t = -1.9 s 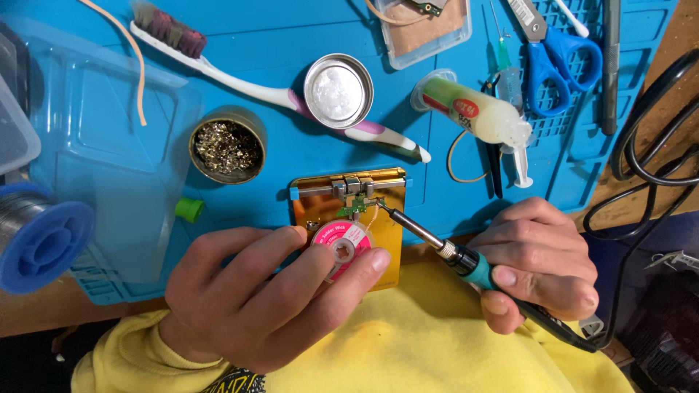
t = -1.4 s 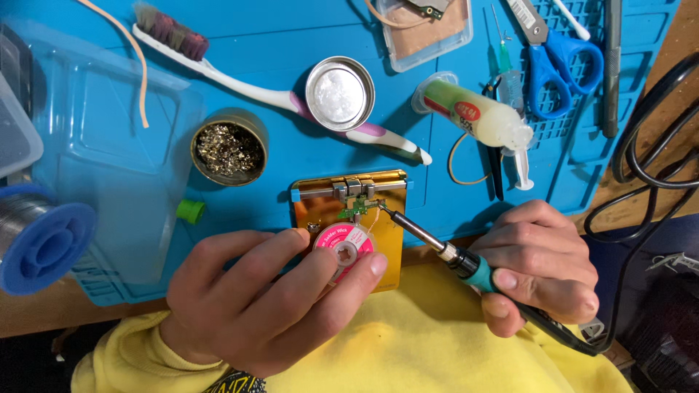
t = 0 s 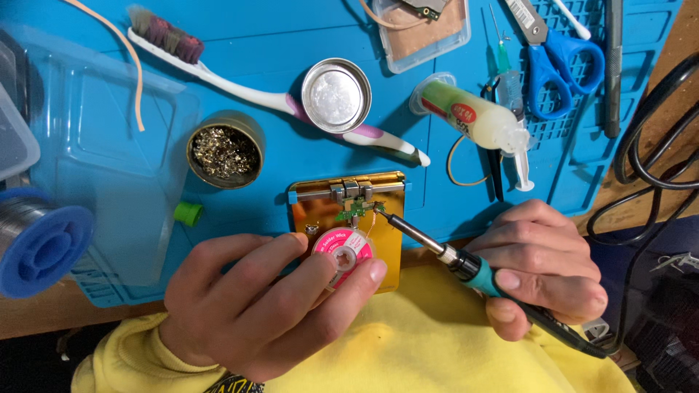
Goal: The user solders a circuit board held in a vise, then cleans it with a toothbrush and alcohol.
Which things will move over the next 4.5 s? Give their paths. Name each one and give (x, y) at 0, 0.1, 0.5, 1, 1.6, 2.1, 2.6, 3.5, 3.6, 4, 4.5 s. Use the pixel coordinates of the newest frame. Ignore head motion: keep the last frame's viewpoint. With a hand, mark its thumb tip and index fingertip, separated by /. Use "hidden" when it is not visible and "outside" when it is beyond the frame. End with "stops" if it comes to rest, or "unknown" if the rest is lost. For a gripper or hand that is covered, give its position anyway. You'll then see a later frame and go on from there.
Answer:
soldering iron with teal grip: (474, 272) (471, 271) (473, 272) (507, 277) (514, 310) outside outside outside outside outside outside
pink desoldering wick spool: (343, 257) (342, 257) (343, 256) (331, 283) (310, 366) outside (343, 380) outside outside outside outside
blue-handled scissors: (548, 52) (548, 52) (548, 52) (548, 52) (548, 52) (548, 52) (548, 52) (557, 64) (560, 71) (658, 97) (609, 236)
left hand: (384, 276)/(376, 270) (385, 276)/(377, 270) (387, 276)/(375, 269) (368, 290)/(366, 299) (320, 378)/(322, 379) (283, 390)/outside (360, 353)/outside outside (331, 390)/outside outside outside
right hand: (501, 304)/(521, 282) (495, 305)/(511, 278) (495, 303)/(515, 281) (549, 314)/(563, 285) outside/(508, 332) outside (673, 207)/(647, 239) (641, 118)/(642, 130) (627, 128)/(648, 131) outside (651, 324)/outside

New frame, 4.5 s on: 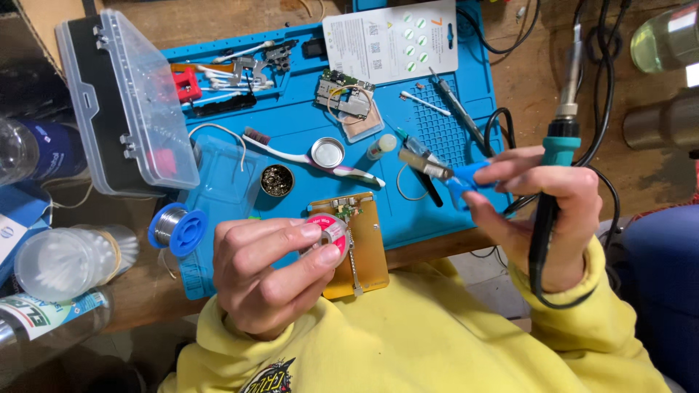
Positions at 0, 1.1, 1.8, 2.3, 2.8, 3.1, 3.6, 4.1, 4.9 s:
soldering iron with teal grip: (560, 146) (511, 164) (570, 133) (505, 179) (439, 208) (429, 202) (428, 197) (480, 215) (421, 238)
pink desoldering wick spool: (327, 237) (357, 235) (350, 229) (350, 251) (353, 255) (354, 260) (353, 257) (339, 234) (338, 225)
blue-handled scissors: (455, 178) (440, 234) (478, 162) (440, 153) stops
left hand: (337, 242)/(330, 252) (366, 231)/(368, 250) (358, 233)/(357, 243) (359, 256)/(363, 255) (367, 257)/(369, 256) (367, 264)/(367, 265) (366, 265)/(364, 263) (343, 239)/(342, 235) (351, 234)/(344, 222)
right hand: (467, 197)/(519, 189) (470, 254)/(514, 211) (491, 180)/(547, 168) (445, 223)/(472, 216) (393, 250)/(424, 256) (383, 253)/(404, 246) (383, 251)/(409, 237) (509, 287)/(487, 215) (436, 250)/(439, 236)

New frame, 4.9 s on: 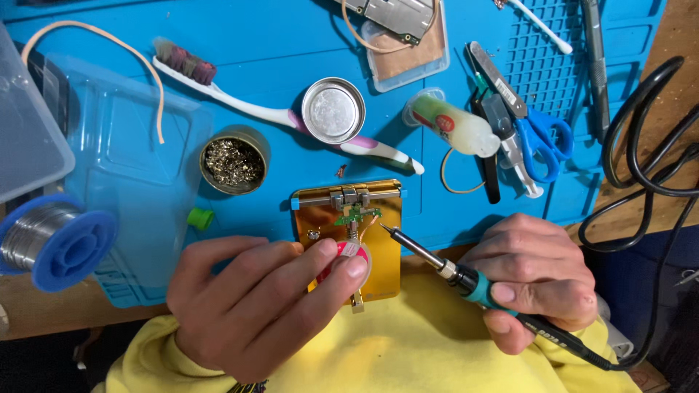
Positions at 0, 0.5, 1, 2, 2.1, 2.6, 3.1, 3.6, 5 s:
soldering iron with teal grip: (472, 285) (468, 280) (470, 279) (463, 278) (462, 278) (469, 280) (463, 278) stops
left hand: (364, 277)/(356, 266) (369, 271)/(359, 261) (365, 266)/(355, 257) (366, 263)/(354, 258) (366, 264)/(355, 259) (367, 264)/(354, 257) (369, 259)/(354, 256) (366, 265)/(353, 256) (366, 273)/(353, 257)
right hand: (496, 316)/(505, 292) (484, 315)/(497, 288) (491, 309)/(505, 287) (479, 309)/(497, 289) (475, 308)/(495, 286) (492, 311)/(506, 288) (476, 309)/(498, 289) stops

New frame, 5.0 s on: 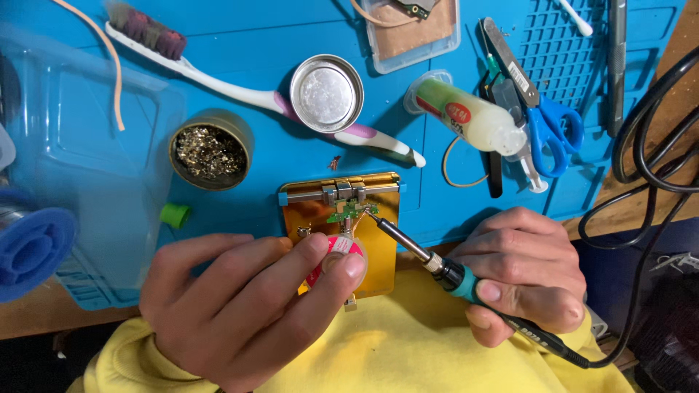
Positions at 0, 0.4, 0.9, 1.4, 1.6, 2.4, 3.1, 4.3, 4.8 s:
soldering iron with teal grip: (461, 281) (461, 281) (461, 281) (462, 280) (461, 279) (453, 283) (450, 284) (515, 301) (504, 292)
pink desoldering wick spool: (336, 262) (337, 262) (338, 261) (337, 262) (337, 262) (339, 266) (338, 267) (347, 274) (356, 284)
left hand: (362, 278)/(349, 262) (363, 279)/(348, 261) (360, 282)/(349, 262) (359, 285)/(348, 264) (358, 283)/(347, 263) (362, 276)/(350, 266) (366, 271)/(347, 267) (381, 275)/(369, 280) (385, 284)/(371, 291)
right hand: (478, 315)/(499, 292) (477, 310)/(499, 290) (477, 312)/(500, 291) (482, 309)/(498, 291) (482, 309)/(498, 291) (471, 313)/(491, 293) (467, 316)/(486, 294) (552, 341)/(558, 303) (539, 332)/(557, 300)

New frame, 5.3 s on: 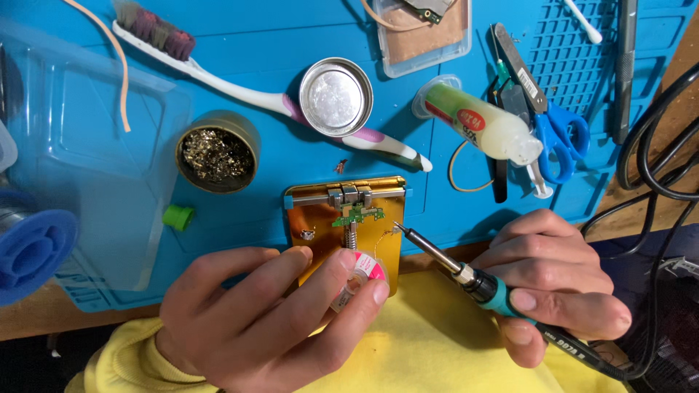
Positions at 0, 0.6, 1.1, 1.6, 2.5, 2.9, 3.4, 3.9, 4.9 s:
soldering iron with teal grip: (494, 294) (505, 310) (519, 351) (553, 382) (457, 361) (398, 336) (371, 307) (362, 334) (375, 334)
pink desoldering wick spool: (356, 279) (332, 308) (299, 283) (260, 254) stops
round tin of brass wool: (217, 155) (217, 155) (217, 155) (217, 155) (255, 212) (257, 203) (265, 208) (264, 210) (256, 223)
left hand: (393, 289)/(377, 289) (353, 307)/(363, 331) (226, 340)/(227, 336) (211, 318)/(111, 322) (224, 309)/(242, 282) (220, 251)/(239, 202) (217, 249)/(247, 206) (215, 250)/(244, 209) (217, 260)/(239, 233)
right hand: (518, 326)/(540, 300) (534, 348)/(546, 316) (548, 391)/(550, 355) outside (472, 389)/(482, 345) (421, 383)/(417, 325) (373, 358)/(396, 290) (351, 365)/(372, 335) (353, 377)/(403, 310)

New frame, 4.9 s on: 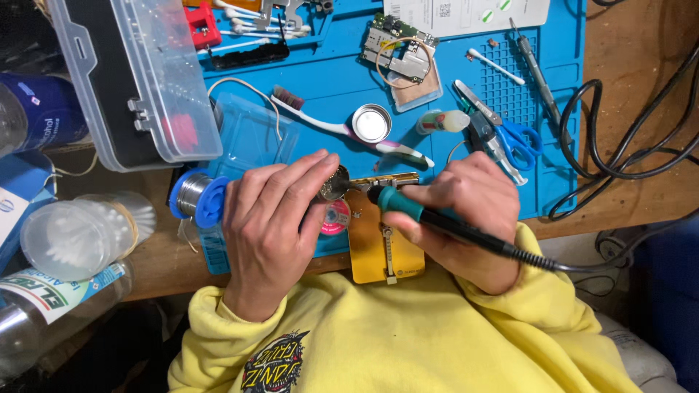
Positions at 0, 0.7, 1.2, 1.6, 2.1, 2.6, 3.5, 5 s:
soldering iron with teal grip: (398, 203) (388, 212) (402, 214) (471, 213) (548, 219) (580, 216) (566, 215) (562, 225)
round tin of brass wool: (333, 181) (335, 181) (335, 180) (324, 177) (320, 168) (314, 164) stops
left hand: (318, 187)/(334, 159) (320, 185)/(333, 158) (319, 187)/(334, 156) (330, 187)/(320, 155) (327, 180)/(317, 140) (318, 184)/(328, 148) (354, 203)/(353, 211) (346, 201)/(343, 213)
right hand: (388, 222)/(411, 195) (379, 235)/(393, 211) (393, 227)/(397, 212) (476, 220)/(480, 203) (589, 234)/(575, 207) (643, 227)/(606, 208) (626, 229)/(583, 216) (590, 238)/(558, 231)

